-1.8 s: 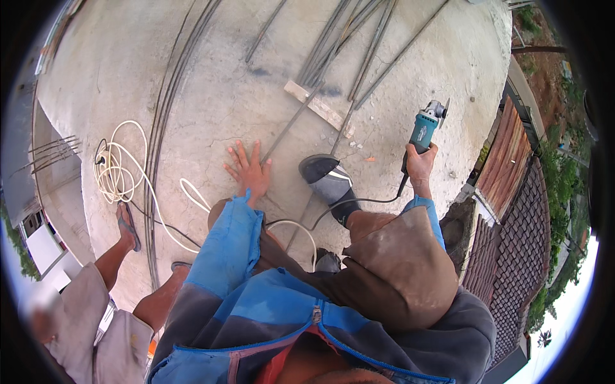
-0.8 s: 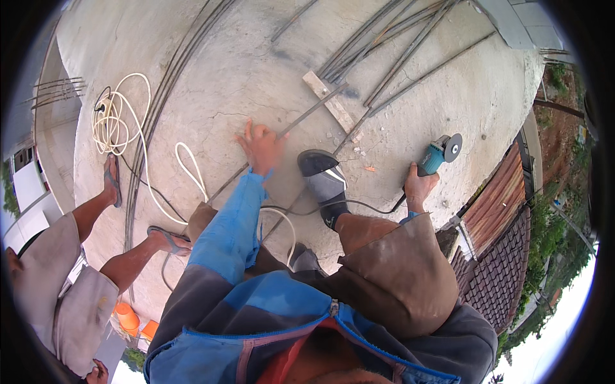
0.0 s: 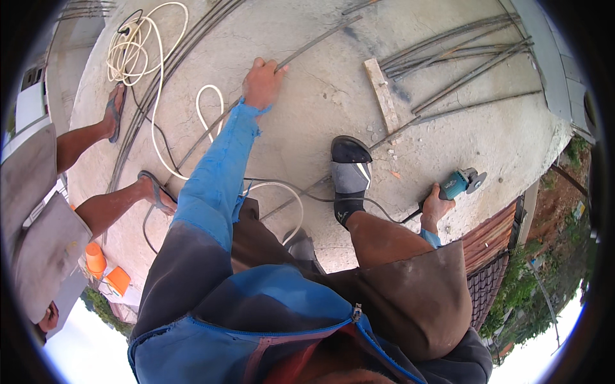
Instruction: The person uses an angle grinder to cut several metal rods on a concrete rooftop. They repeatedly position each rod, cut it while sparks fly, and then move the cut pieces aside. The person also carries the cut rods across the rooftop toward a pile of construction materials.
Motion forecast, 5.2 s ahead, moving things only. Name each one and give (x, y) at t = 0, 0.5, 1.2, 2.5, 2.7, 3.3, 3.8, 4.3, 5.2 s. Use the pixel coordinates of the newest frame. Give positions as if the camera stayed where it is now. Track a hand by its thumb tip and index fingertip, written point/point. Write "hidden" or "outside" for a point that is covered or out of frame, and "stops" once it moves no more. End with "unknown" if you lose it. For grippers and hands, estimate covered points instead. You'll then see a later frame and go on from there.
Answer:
teal angle grinder: (455, 184) (455, 190) (454, 188) (455, 189) (452, 186) (455, 190) (454, 183) (457, 187) (466, 191)
long U-bent steel rod: (259, 83) (250, 78) (236, 82) (324, 180) (328, 171) (169, 115) (176, 94) (208, 58) (313, 167)
left hand: (288, 70)/(274, 73) (275, 77)/(262, 72) (225, 160)/(223, 162) (332, 184)/(328, 177) (337, 170)/(333, 166) (251, 94)/(239, 87) (185, 81)/(177, 86) (217, 47)/(209, 55) (317, 169)/(308, 165)

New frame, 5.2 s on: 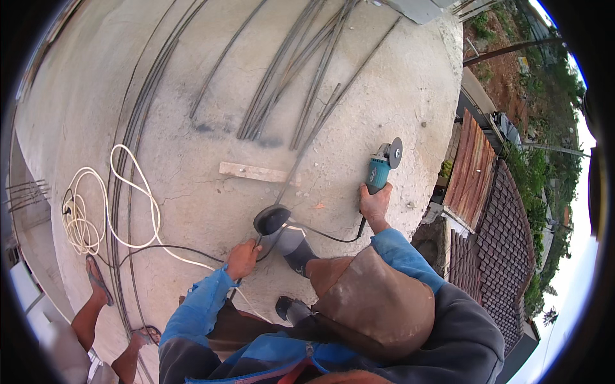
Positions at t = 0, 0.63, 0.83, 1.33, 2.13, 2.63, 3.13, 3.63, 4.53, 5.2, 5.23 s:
teal angle grinder: (380, 171) (380, 171) (375, 169) (375, 174) (367, 168) (367, 168) (367, 168) (367, 168) (367, 168) (379, 168) (383, 172)
long U-bent steel rod: (254, 248) (243, 243) (234, 259) (131, 209) (130, 213) (128, 122) (139, 203) (146, 198) (148, 216) (125, 250) (128, 245)
left hand: (260, 245)/(253, 247) (235, 199)/(230, 203) (238, 242)/(234, 242) (138, 200)/(126, 200) (132, 204)/(129, 209) (131, 116)/(127, 120) (168, 201)/(150, 191) (166, 199)/(153, 189) (153, 205)/(146, 195) (148, 212)/(137, 207) (149, 213)/(138, 208)
right hand: (364, 185)/(386, 182) (366, 187)/(386, 184) (366, 184)/(387, 180) (368, 183)/(388, 180) (284, 169)/(276, 166) (330, 81)/(324, 77) (314, 141)/(298, 131) (315, 103)/(311, 98) (312, 255)/(307, 239) (364, 181)/(392, 180) (366, 183)/(392, 182)

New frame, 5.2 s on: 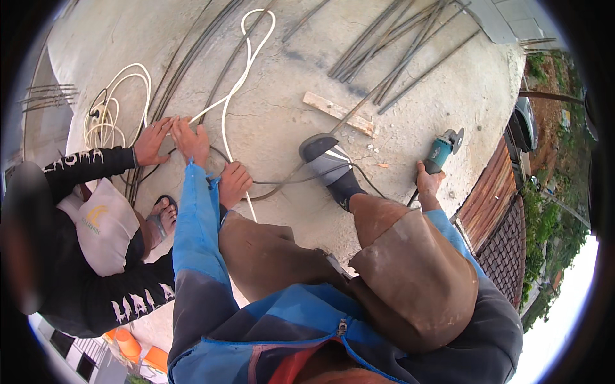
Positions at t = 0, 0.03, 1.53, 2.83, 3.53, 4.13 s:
teal angle grinder: (439, 154) (441, 158) (409, 106) (404, 112) (379, 118) (376, 117)
left hand: (199, 124)/(188, 115) (201, 125)/(189, 117) (404, 160)/(388, 123) (230, 136)/(210, 118) (225, 141)/(202, 125) (224, 139)/(201, 125)
right hand: (420, 162)/(441, 170) (420, 164)/(440, 173) (423, 114)/(394, 115) (401, 142)/(412, 123) (385, 144)/(393, 124) (380, 144)/(389, 122)

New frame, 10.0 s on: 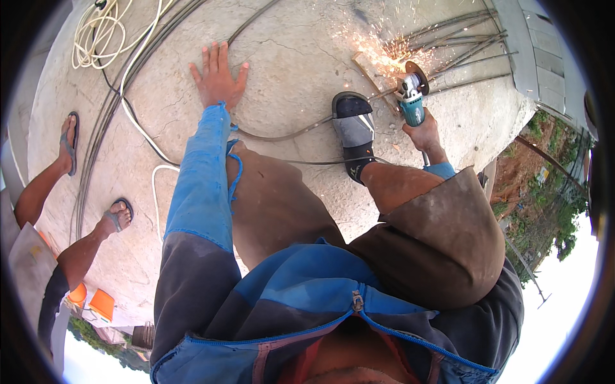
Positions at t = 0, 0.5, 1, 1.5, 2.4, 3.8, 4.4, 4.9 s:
teal angle grinder: (412, 103) (411, 102) (413, 103) (412, 102) (413, 102) (411, 102) (436, 65) (371, 41)
long U-bent steel rod: (224, 50) (224, 50) (225, 50) hidden hidden (224, 50) (213, 100) (213, 100)
right hand: (406, 125)/(416, 113) (406, 124)/(415, 113) (406, 125)/(415, 113) (407, 124)/(415, 113) (406, 124)/(414, 112) (405, 124)/(414, 113) (403, 87)/(410, 77) (346, 77)/(350, 52)

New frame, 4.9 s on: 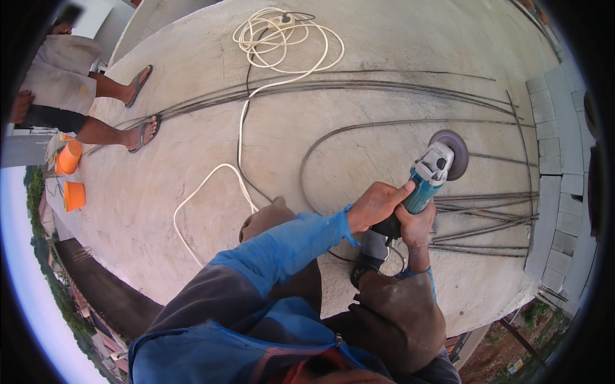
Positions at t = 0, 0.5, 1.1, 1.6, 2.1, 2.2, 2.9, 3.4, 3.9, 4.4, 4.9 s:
teal angle grinder: (425, 184) (394, 96) (369, 90) (363, 85) (365, 92) stops
bunch of cut steel rods: (482, 230) (482, 230) (482, 230) (482, 230) (482, 230) (482, 230) (482, 230) (487, 235) (486, 240) (489, 253) (486, 279)
short steel rod: (500, 158) (500, 158) (500, 158) (500, 158) (500, 158) (500, 158) (500, 158) (500, 158) (480, 158) (498, 186) (500, 184)
left hand: (410, 183)/(391, 213) (377, 190)/(371, 185) (241, 164)/(233, 164) (243, 157)/(239, 145) (308, 141)/(307, 122) (342, 165)/(345, 146) (364, 190)/(366, 174) (418, 192)/(417, 181) (443, 154)/(442, 142) (454, 212)/(464, 183) (453, 211)/(460, 177)
right hand: (397, 201)/(408, 187) (371, 111)/(381, 104) (352, 109)/(375, 102) (344, 104)/(373, 95) (397, 198)/(405, 191) (418, 223)/(426, 218) (465, 246)/(467, 263) (457, 226)/(474, 245) (454, 227)/(474, 238) (454, 248)/(470, 256) (454, 279)/(450, 284)

